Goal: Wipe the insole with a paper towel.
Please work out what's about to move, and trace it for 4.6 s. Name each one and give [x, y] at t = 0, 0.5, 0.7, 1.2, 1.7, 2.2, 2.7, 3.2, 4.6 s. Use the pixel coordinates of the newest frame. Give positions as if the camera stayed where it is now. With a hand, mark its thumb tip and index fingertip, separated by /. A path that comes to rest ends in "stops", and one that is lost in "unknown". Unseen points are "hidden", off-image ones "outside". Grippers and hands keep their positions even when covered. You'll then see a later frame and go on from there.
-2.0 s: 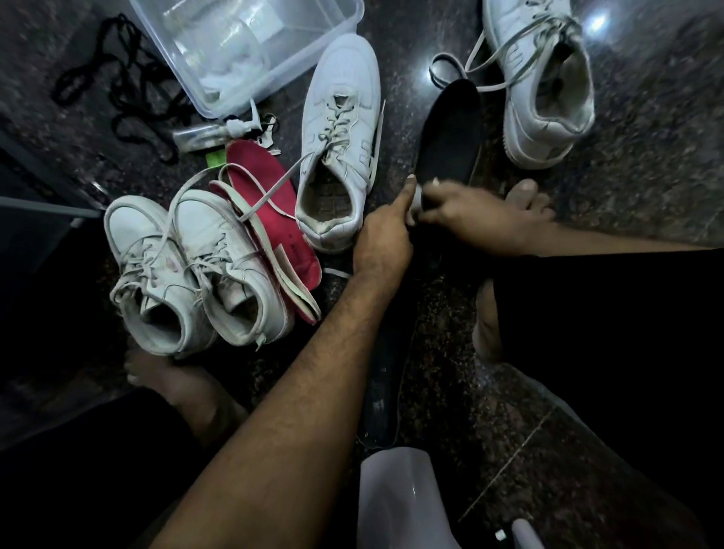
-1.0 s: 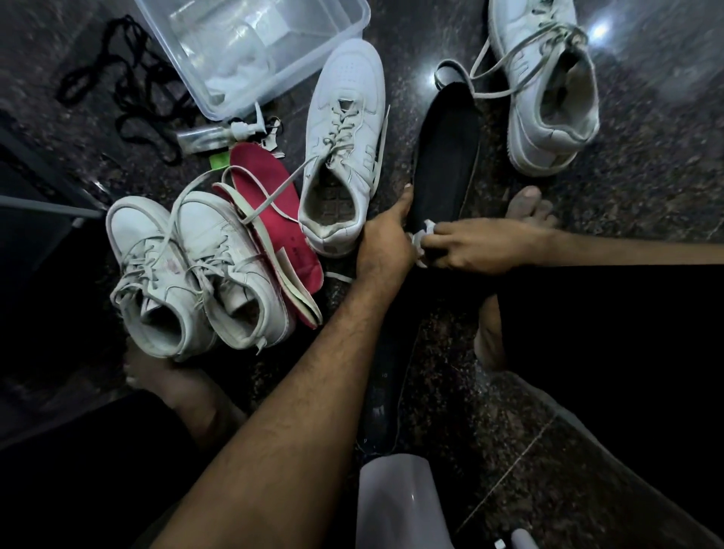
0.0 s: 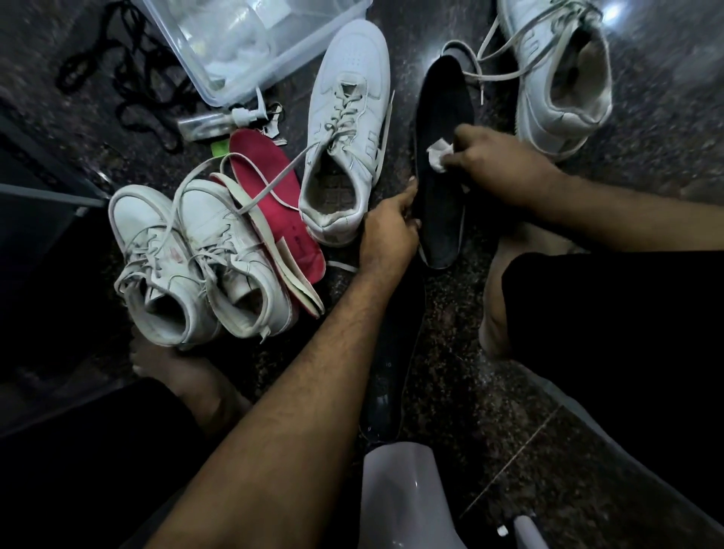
white paper towel: [439, 154] [433, 256] [456, 196] [434, 168] [426, 109] [432, 201] [595, 37] [576, 110] [547, 85]
black insole: [441, 170] [446, 161] [445, 160] [451, 152] [445, 169] [459, 153] [488, 99] [484, 128] [484, 128]
white low-top sneaker: [559, 51] [559, 51] [559, 51] [559, 51] [559, 51] [559, 51] [559, 51] [557, 26] [488, 49]
left hand: [410, 228]/[414, 183] [411, 224]/[412, 181] [409, 224]/[413, 179] [409, 222]/[417, 178] [405, 223]/[415, 174] [408, 219]/[418, 174] [482, 135]/[458, 145] [553, 99]/[529, 106] [553, 117]/[518, 126]
right hand: [448, 182]/[443, 171] [456, 262]/[433, 265] [476, 203]/[471, 201] [444, 183]/[448, 173] [437, 126]/[431, 105] [446, 203]/[439, 198] [610, 28]/[579, 48] [573, 88]/[558, 83] [530, 16]/[528, 48]

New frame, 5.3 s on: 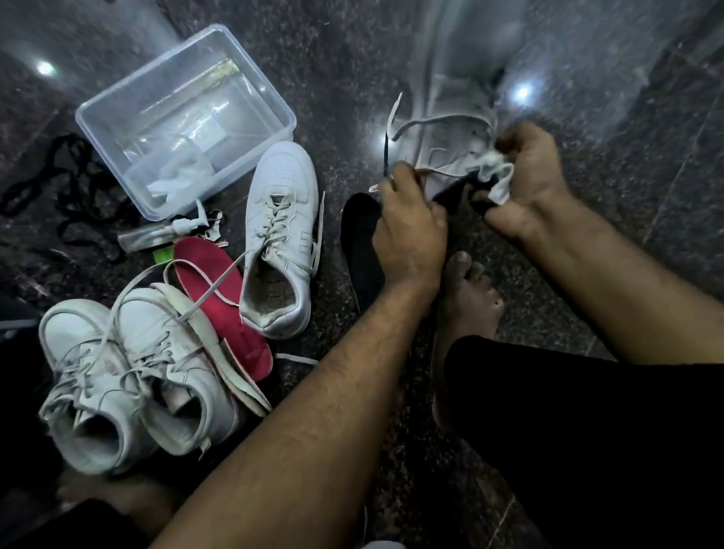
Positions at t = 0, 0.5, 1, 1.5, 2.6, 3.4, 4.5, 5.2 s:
white paper towel: [496, 175] [493, 192] [505, 206] [516, 219] [472, 183] [361, 277] [385, 205] [335, 229]
black insole: [363, 258] [363, 258] [363, 258] [363, 258] [363, 258] [363, 258] [359, 231] [328, 227]
white low-top sneaker: [458, 96] [492, 104] [547, 135] [530, 145] [422, 165] [397, 172] stops
white low-top sneaker: [279, 238] [279, 238] [279, 238] [279, 238] [279, 238] [279, 238] [285, 232] [302, 238]
left hand: [434, 202]/[408, 178] [421, 206]/[402, 185] [460, 166]/[432, 171] [456, 176]/[439, 187] [419, 174]/[417, 182] [351, 256]/[346, 256] [315, 294]/[320, 264] [295, 267]/[276, 250]
right hand: [485, 135]/[472, 151] [491, 125]/[459, 143] unknown

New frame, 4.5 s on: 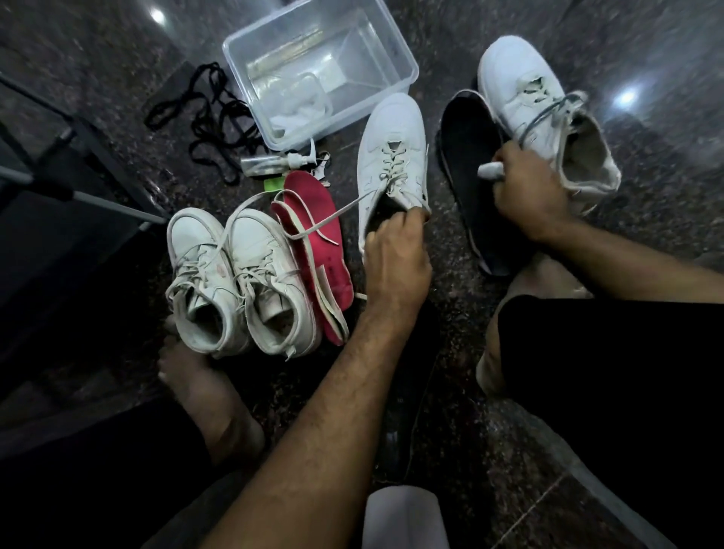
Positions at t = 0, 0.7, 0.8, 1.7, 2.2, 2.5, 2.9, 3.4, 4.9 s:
white paper towel: [491, 171] [451, 178] [438, 186] [448, 184] hidden hidden hidden [390, 220] [379, 297]
black insole: [475, 183] [486, 165] stops
black insole: [407, 385] [407, 385] [407, 385] [407, 385] [414, 309] [401, 272] [414, 268] [380, 243] [371, 242]
white low-top sneaker: [393, 179] [410, 186] [409, 185] [412, 174] [411, 161] [411, 146] [429, 132] [431, 139] [431, 139]
left hand: [411, 241]/[421, 214] [398, 211]/[384, 193] [401, 210]/[385, 197] [408, 278]/[391, 282] [352, 232]/[358, 240] [336, 218]/[337, 215] [387, 229]/[376, 215] [370, 244]/[367, 213] [375, 281]/[355, 209]
right hand: [503, 179]/[502, 165] [453, 177]/[452, 191] [431, 196]/[443, 195] [450, 201]/[459, 180] [410, 256]/[411, 243] [413, 224]/[402, 205] [444, 181]/[439, 163] [392, 226]/[396, 209] [388, 316]/[402, 306]

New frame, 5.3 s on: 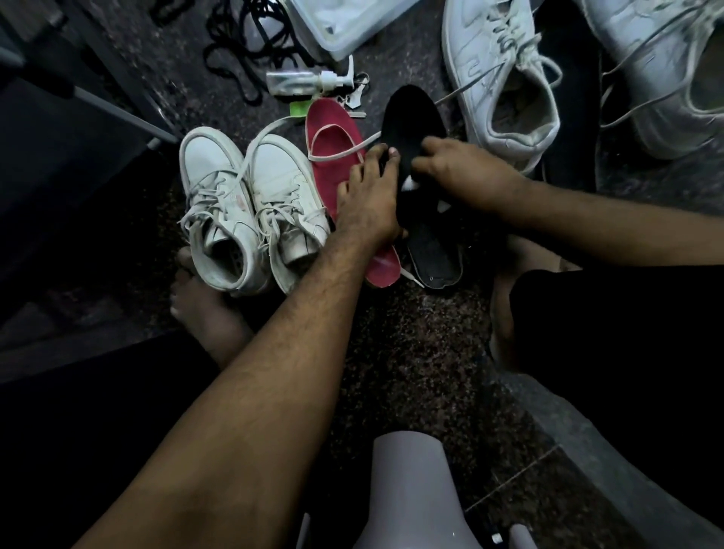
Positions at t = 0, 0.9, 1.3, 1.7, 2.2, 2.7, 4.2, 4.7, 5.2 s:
white paper towel: [409, 183] [420, 256] [429, 201] [420, 259] [422, 234] [425, 206] [427, 272] [424, 277] [428, 264]
right hand: [448, 209]/[426, 185] [438, 262]/[432, 257] [436, 222]/[434, 212] [438, 252]/[418, 245] [443, 230]/[424, 217] [436, 200]/[421, 177] [446, 267]/[446, 274] [435, 268]/[444, 252] [451, 261]/[457, 259]

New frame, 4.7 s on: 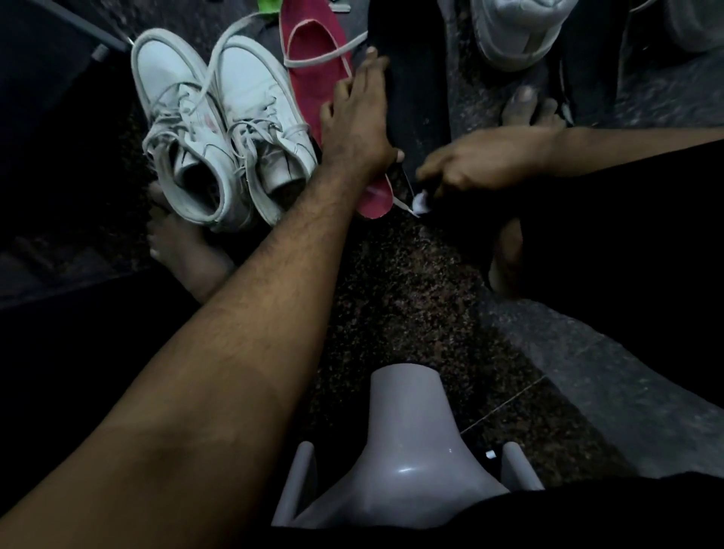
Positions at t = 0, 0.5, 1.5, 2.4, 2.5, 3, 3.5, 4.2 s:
white paper towel: [421, 203] [425, 189] [417, 140] outside [381, 22] [420, 66] [424, 126] [421, 170]
black insole: [415, 96] [415, 92] [416, 90] [420, 102] [421, 104] [430, 103] [429, 96] [430, 96]
left hand: [404, 157]/[382, 58] [405, 157]/[383, 58] [405, 154]/[377, 54] [402, 155]/[360, 48] [401, 158]/[369, 53] [390, 132]/[385, 45] [394, 143]/[391, 62] [391, 140]/[390, 60]
right hand: [433, 191]/[443, 175] [450, 184]/[456, 182] [433, 143]/[438, 134] [389, 16]/outside [397, 60]/[408, 39] [444, 83]/[458, 80] [439, 143]/[436, 143] [443, 173]/[425, 168]

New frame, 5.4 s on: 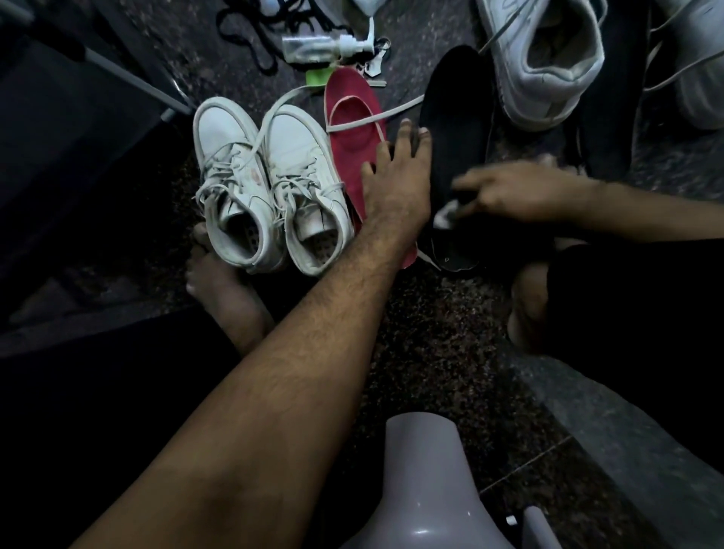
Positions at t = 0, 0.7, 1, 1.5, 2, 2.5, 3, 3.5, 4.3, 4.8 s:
white paper towel: [446, 214] [443, 256] [448, 208] [454, 87] [420, 134] [457, 175] [418, 177] [407, 187] [441, 118] [409, 188]
black insole: [456, 158] [454, 157] [456, 158] [456, 166] [454, 175] [468, 147] [459, 110] [455, 118] stops
red insole: [356, 154] [356, 154] [356, 154] [356, 154] [356, 154] [356, 154] [361, 172] [360, 165] [402, 166] [401, 167]
red insole: hidden hidden hidden hidden hidden hidden hidden [332, 107] [325, 150] [325, 150]
left hand: [418, 197]/[420, 127] [418, 199]/[421, 128] [421, 201]/[420, 127] [418, 196]/[419, 123] [422, 201]/[411, 125] [425, 174]/[424, 133] [386, 190]/[325, 156] [356, 176]/[345, 184] [399, 188]/[379, 163] [389, 242]/[394, 176]
right hand: [467, 228]/[463, 207] [470, 259]/[470, 254] [460, 227]/[456, 220] [465, 93]/[470, 89] [434, 159]/[433, 145] [471, 186]/[446, 162] [431, 173]/[425, 159] [415, 179]/[401, 163] [451, 113]/[453, 104] [415, 192]/[405, 179]

